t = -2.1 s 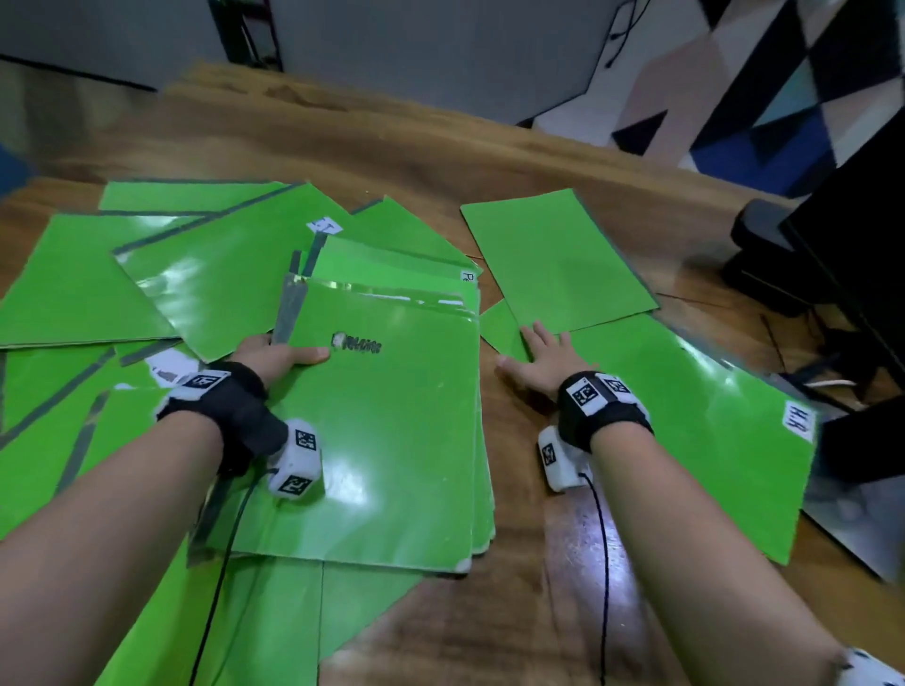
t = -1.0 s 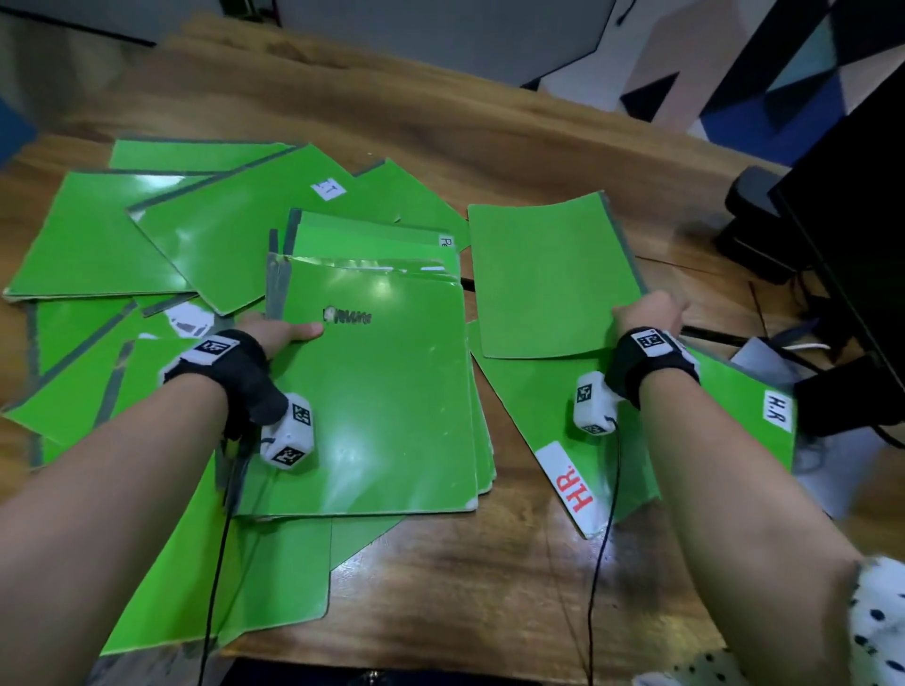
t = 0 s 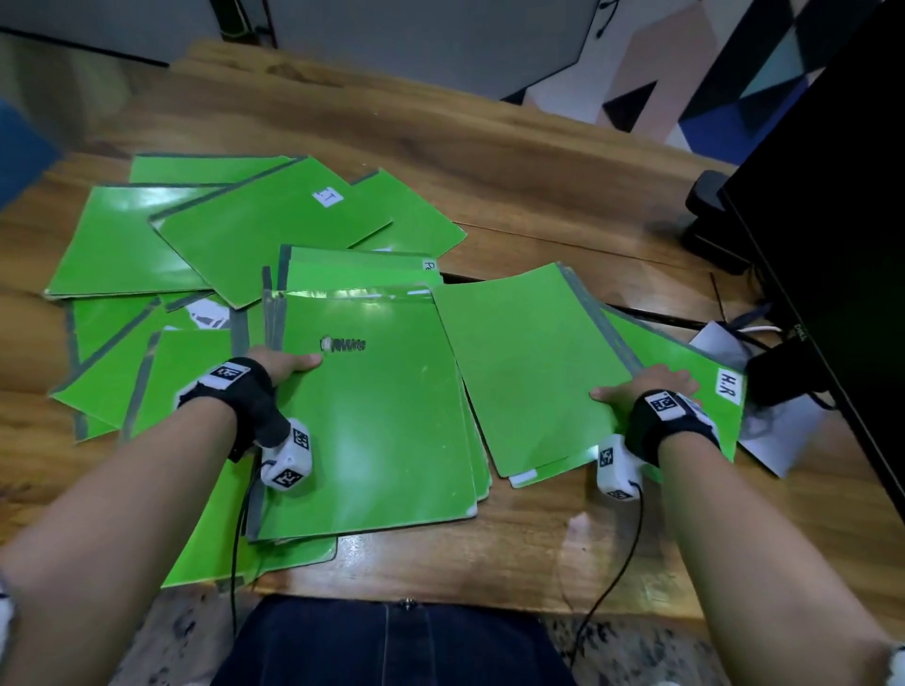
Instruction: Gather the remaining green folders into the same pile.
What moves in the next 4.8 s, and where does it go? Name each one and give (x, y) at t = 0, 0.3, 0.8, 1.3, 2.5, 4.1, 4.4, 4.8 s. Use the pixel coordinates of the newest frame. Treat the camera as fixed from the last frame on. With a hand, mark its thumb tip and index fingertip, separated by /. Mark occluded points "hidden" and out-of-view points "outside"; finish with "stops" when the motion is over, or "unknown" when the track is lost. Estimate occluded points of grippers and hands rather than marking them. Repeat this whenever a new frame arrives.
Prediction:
stack of green folders: (368, 399) (371, 406) (335, 413) (333, 330) (363, 421) (374, 420) (374, 427) (378, 454)
green folders with red HR label: (534, 368) (563, 247) (495, 407) (401, 438) (368, 439) (373, 440) (378, 444) (378, 534)
green folder labelled H.R: (686, 371) (686, 371) (686, 371) (686, 371) (686, 371) (537, 344) (574, 279) (425, 371)
left hand: (324, 362)/(274, 371) (324, 368)/(271, 370) (309, 312)/(282, 354) (331, 390)/(267, 372) (334, 385)/(286, 387) (331, 387)/(274, 382) (330, 389)/(273, 382) (334, 363)/(288, 380)
right hand: (584, 397)/(651, 390) (627, 259)/(666, 244) (526, 297)/(519, 275) (440, 325)/(415, 279) (433, 399)/(451, 396) (527, 423)/(533, 431) (602, 340)/(617, 340) (517, 390)/(506, 378)

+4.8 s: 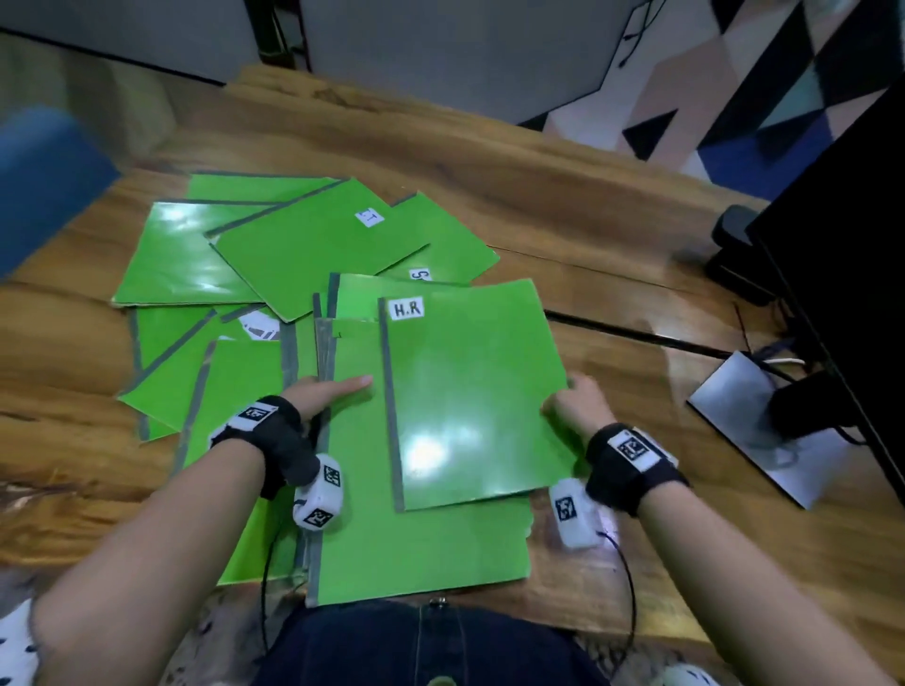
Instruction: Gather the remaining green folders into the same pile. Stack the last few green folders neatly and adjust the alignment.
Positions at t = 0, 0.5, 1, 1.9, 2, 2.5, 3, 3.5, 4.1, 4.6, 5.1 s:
stack of green folders: (417, 467) (422, 431) (466, 389) (515, 401) (517, 398) (516, 392) (541, 387) (542, 409) (547, 452) (526, 437) (537, 430)
green folder labelled H.R: (478, 393) (424, 436) (450, 403) (505, 390) (510, 388) (509, 388) (532, 392) (535, 407) hidden hidden hidden
green folders labelled I.T: (314, 245) (314, 245) (314, 245) (340, 320) (332, 335) (342, 335) (353, 343) (398, 279) (460, 376) (501, 407) (533, 430)
left hand: (383, 380)/(331, 392) (392, 390)/(322, 364) (419, 347)/(373, 323) (402, 402)/(379, 410) (388, 377)/(385, 365) (307, 355)/(242, 334) (312, 353)/(265, 352) (352, 289)/(348, 259) (388, 368)/(362, 353) (424, 411)/(402, 367) (496, 427)/(428, 383)
right hand: (551, 411)/(540, 400) (489, 470)/(503, 447) (505, 374)/(524, 379) (542, 350)/(580, 375) (547, 346)/(582, 370) (550, 342)/(580, 361) (560, 340)/(604, 355) (572, 368)/(601, 387) (586, 378)/(598, 399) (583, 367)/(605, 394) (562, 385)/(614, 406)

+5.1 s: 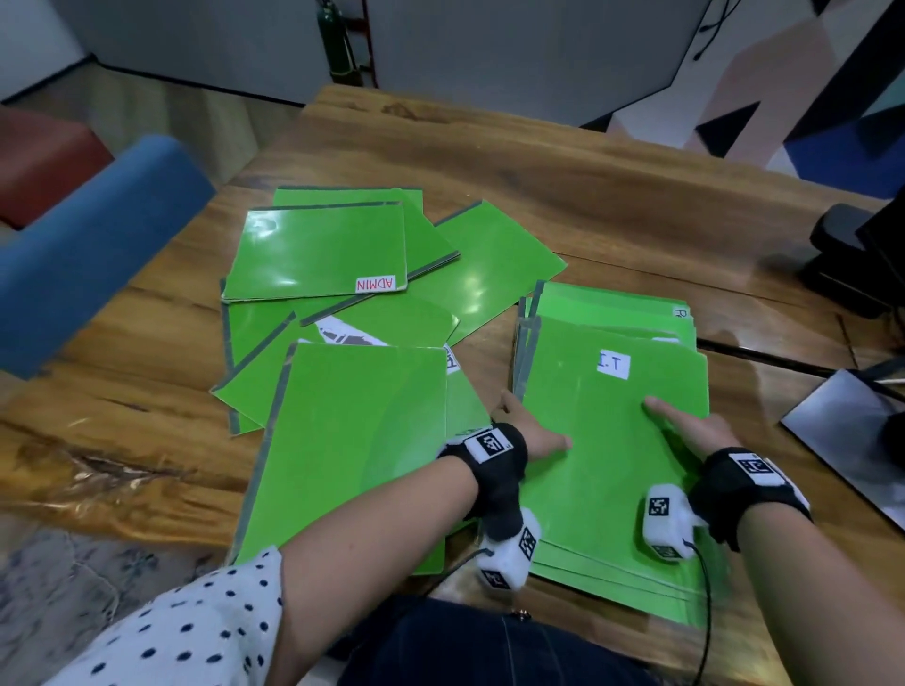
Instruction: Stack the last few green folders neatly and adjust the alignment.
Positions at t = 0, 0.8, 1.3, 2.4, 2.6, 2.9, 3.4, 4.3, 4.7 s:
green folders labelled I.T: (608, 446) (602, 442) (600, 433) (600, 439) (599, 438) (628, 445) hidden hidden hidden
unlabelled green folders: (353, 446) (354, 464) (360, 437) (357, 484) (404, 433) (498, 363) (528, 449) (597, 466) (596, 473)
green folders labelled SECURITY: (464, 403) (464, 403) (464, 403) (464, 403) (464, 403) (464, 403) (464, 403) (377, 418) (377, 444)
left hand: (569, 440)/(497, 391) (336, 434)/(255, 408) (350, 399)/(295, 356) (385, 413)/(361, 343) (408, 344)/(394, 286) (440, 293)/(413, 255) (463, 390)/(430, 362) (458, 391)/(412, 382) (351, 428)/(280, 436)

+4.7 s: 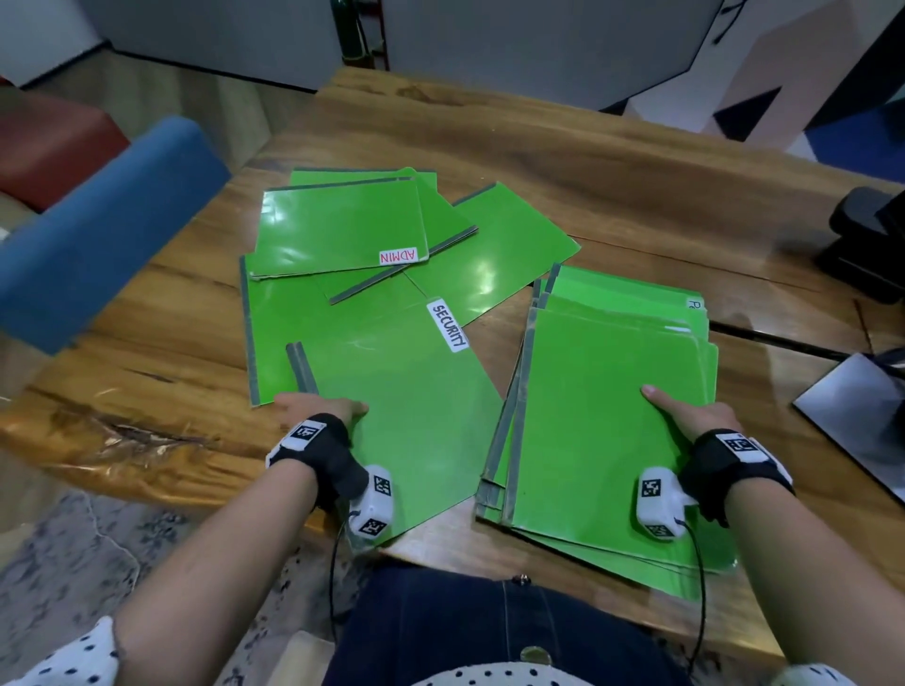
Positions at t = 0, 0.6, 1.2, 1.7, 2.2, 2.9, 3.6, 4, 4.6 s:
stack of green folders: (608, 424) (599, 423) (634, 435) (643, 443) (644, 436) (640, 430) (637, 426) (658, 433) (629, 428)
unlabelled green folders: (611, 436) (601, 433) (640, 439) (670, 427) (666, 424) (642, 435) (643, 434) hidden hidden
green folders labelled SECURITY: (396, 410) (444, 286) (524, 284) (557, 348) (534, 370) (489, 347) (550, 248) (557, 413) (586, 392)
left hand: (367, 402)/(299, 408) (435, 258)/(407, 225) (472, 253)/(443, 249) (488, 322)/(455, 308) (466, 334)/(433, 329) (426, 319)/(386, 317) (488, 227)/(457, 219) (467, 371)/(450, 366) (499, 346)/(477, 327)
right hand: (641, 389)/(700, 419) (640, 384)/(689, 415) (672, 395)/(706, 423) (680, 396)/(709, 427) (679, 396)/(720, 423) (678, 394)/(723, 424) (684, 392)/(726, 423) (722, 376)/(726, 415) (721, 380)/(730, 415)

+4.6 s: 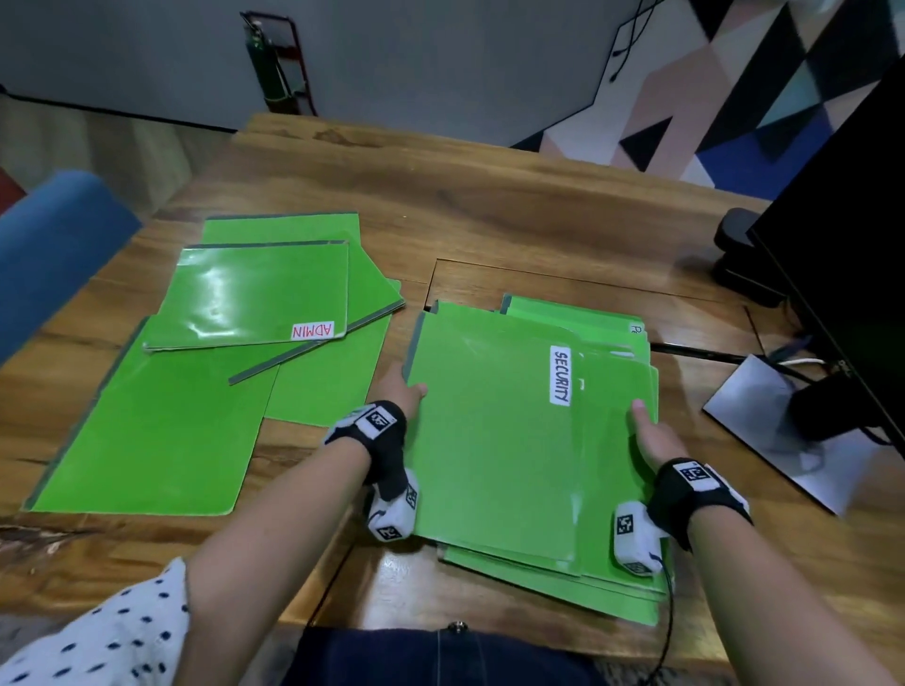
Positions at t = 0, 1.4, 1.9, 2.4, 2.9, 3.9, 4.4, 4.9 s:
stack of green folders: (559, 453) (487, 446) stops
green folders labelled SECURITY: (495, 436) (487, 446) stops
green folder labelled R: (167, 424) (141, 420) (242, 443) (297, 459) (297, 459) hidden hidden hidden
green folder labelled ADMIN: (254, 294) (254, 294) (254, 294) (254, 294) (262, 331) (294, 467) (288, 469) (282, 471)
left hand: (425, 387)/(404, 369) (303, 420)/(250, 392) (344, 434)/(325, 415) (294, 388)/(281, 378) (316, 401)/(302, 406) (272, 438)/(210, 412) (258, 433)/(214, 427) (248, 438)/(195, 446)
right hand: (635, 397)/(650, 427) (521, 415)/(556, 431) (521, 415)/(555, 435) (520, 414)/(553, 432) (519, 418)/(554, 437) (522, 414)/(557, 429) stops

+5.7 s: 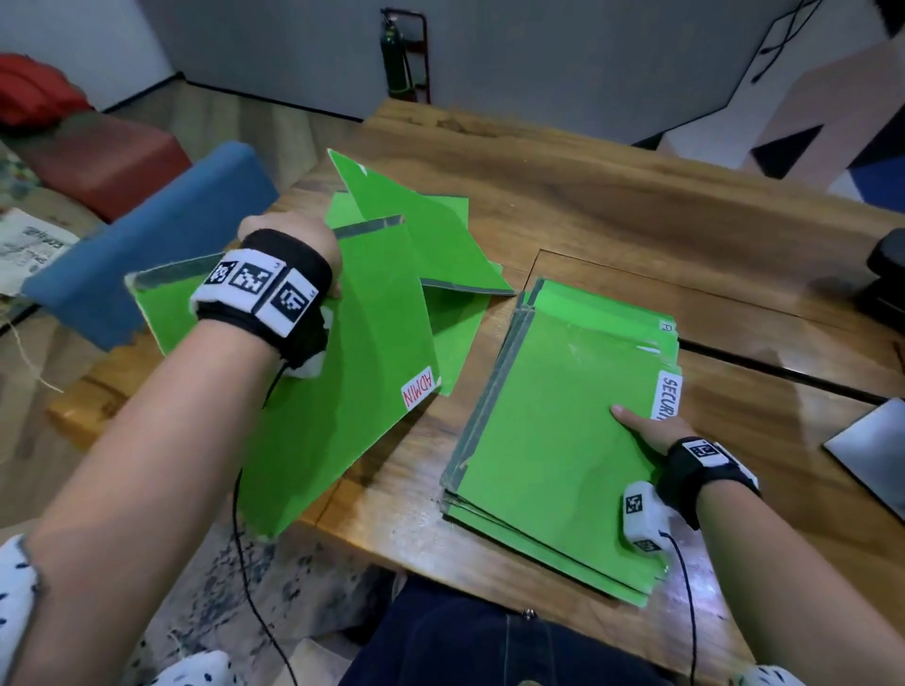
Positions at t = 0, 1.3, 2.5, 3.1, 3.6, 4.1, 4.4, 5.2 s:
green folders labelled SECURITY: (566, 438) (647, 444) hidden hidden hidden hidden hidden hidden
green folder labelled ADMIN: (318, 361) (534, 432) (561, 438) (563, 438) (561, 439) (561, 440) (560, 440) (556, 432)
plain green folder with torn corner: (424, 233) (442, 275) (417, 316) (411, 302) (429, 237) (431, 230) (406, 261) (426, 329)
left hand: (342, 283)/(308, 250) (478, 383)/(452, 365) (452, 421)/(425, 360) (438, 378)/(428, 382) (448, 246)/(443, 241) (439, 161)/(429, 145) (400, 220)/(406, 197) (389, 315)/(353, 283)
right hand: (609, 412)/(648, 431) (638, 394)/(642, 423) (611, 409)/(644, 435) (613, 408)/(644, 434) (614, 409)/(646, 434) (613, 410)/(643, 437) (616, 411)/(645, 436) (606, 402)/(640, 436)

